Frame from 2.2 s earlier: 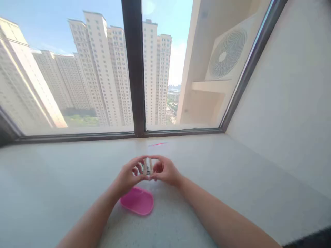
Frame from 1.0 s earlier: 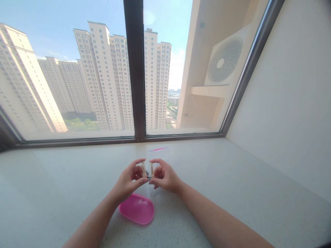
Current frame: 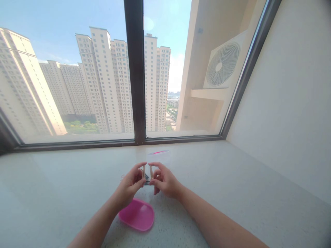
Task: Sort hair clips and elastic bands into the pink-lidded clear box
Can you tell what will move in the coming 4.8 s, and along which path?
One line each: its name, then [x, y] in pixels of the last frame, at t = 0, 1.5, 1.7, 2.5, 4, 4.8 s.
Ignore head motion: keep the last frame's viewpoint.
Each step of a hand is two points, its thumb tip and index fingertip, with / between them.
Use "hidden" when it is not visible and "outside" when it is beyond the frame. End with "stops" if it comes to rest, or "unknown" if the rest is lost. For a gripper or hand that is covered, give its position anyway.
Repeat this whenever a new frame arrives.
beige stick-shaped clip: [151, 173] [150, 179] stops
left hand: [147, 178]/[148, 165] [147, 179]/[149, 179] unknown
right hand: [150, 183]/[149, 166] [149, 190]/[149, 184] [149, 188]/[150, 185] [150, 180]/[150, 185] [151, 184]/[150, 187] [151, 180]/[149, 182]

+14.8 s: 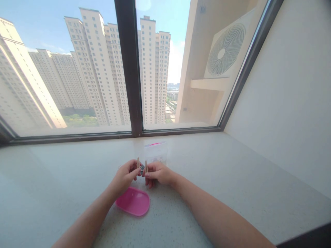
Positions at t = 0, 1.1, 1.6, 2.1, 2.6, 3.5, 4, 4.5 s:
beige stick-shaped clip: [138, 164] [133, 158] [136, 160] [137, 160] [136, 161] [138, 162] stops
left hand: [142, 168]/[143, 168] [138, 162]/[137, 160] [140, 165]/[141, 162] [140, 165]/[141, 161] [139, 166]/[140, 163] [141, 166]/[142, 165] stops

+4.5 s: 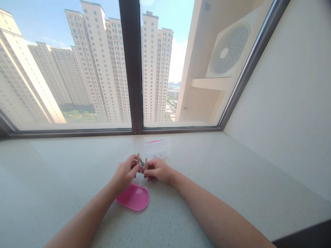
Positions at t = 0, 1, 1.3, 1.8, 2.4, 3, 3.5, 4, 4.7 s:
left hand: [141, 164]/[141, 163] [140, 163]/[141, 156] [140, 163]/[141, 157] [142, 164]/[143, 162] [143, 165]/[143, 164] [143, 166]/[143, 168] [144, 167]/[143, 170] [145, 168]/[144, 171] [145, 167]/[146, 168]

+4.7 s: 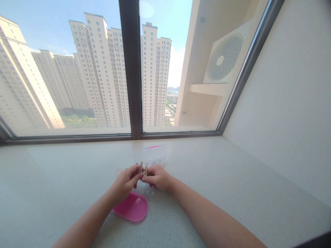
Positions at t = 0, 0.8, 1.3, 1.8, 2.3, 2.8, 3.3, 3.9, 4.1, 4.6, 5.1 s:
left hand: [144, 174]/[145, 175] [143, 172]/[142, 175] [142, 171]/[142, 173] [143, 172]/[144, 172] [142, 172]/[144, 162] [142, 173]/[143, 158] stops

